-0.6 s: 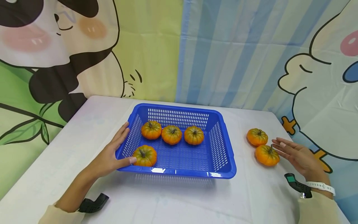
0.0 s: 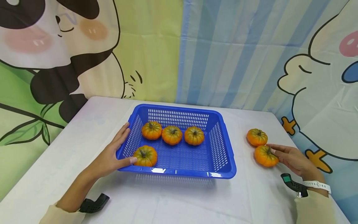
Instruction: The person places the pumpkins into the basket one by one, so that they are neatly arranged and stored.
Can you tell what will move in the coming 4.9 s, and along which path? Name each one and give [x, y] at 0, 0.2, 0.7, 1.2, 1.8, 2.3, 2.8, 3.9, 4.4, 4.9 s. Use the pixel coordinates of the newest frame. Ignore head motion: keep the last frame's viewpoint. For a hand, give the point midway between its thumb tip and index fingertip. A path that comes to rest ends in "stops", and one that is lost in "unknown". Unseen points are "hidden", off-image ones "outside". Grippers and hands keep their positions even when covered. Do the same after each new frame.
small orange pumpkin: [266, 156] [266, 156] [264, 155] [258, 151] [254, 145] [247, 142] [250, 139] [239, 129] [225, 129] [213, 129]
right hand: [269, 149] [269, 150] [268, 149] [262, 145] [258, 140] [252, 137] [254, 133] [243, 122] [229, 121] [215, 120]

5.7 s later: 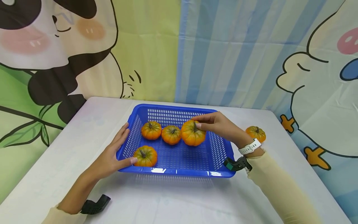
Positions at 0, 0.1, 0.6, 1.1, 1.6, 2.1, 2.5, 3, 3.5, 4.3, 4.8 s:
small orange pumpkin: [194, 133] [192, 134] [182, 138] [181, 143] [175, 149] [174, 152] [168, 154] [169, 156] stops
right hand: [192, 123] [190, 124] [180, 129] [177, 134] [170, 140] [169, 143] [163, 146] [163, 149] [165, 148] [164, 146] [166, 138]

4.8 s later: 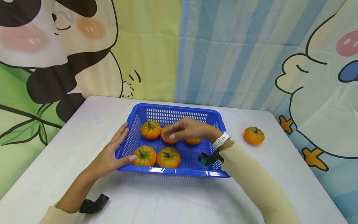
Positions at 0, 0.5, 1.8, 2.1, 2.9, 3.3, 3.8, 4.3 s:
right hand: [165, 137] [175, 127] [223, 117] [236, 116] [260, 116] [265, 119] [272, 122] [267, 127]

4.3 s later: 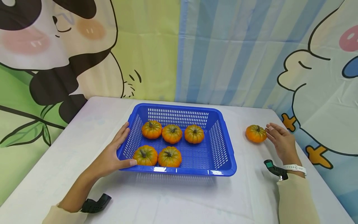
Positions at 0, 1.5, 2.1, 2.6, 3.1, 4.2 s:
small orange pumpkin: [256, 134] [247, 132] [243, 127] [247, 123] [244, 116] [223, 124]
right hand: [269, 125] [256, 128] [251, 123] [254, 118] [252, 111] [228, 116]

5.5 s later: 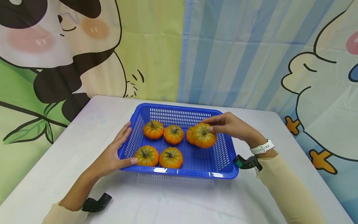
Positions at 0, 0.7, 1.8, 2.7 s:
small orange pumpkin: [204, 136] [201, 144] [199, 161] [195, 161]
right hand: [204, 127] [198, 135] [189, 154] [190, 150]

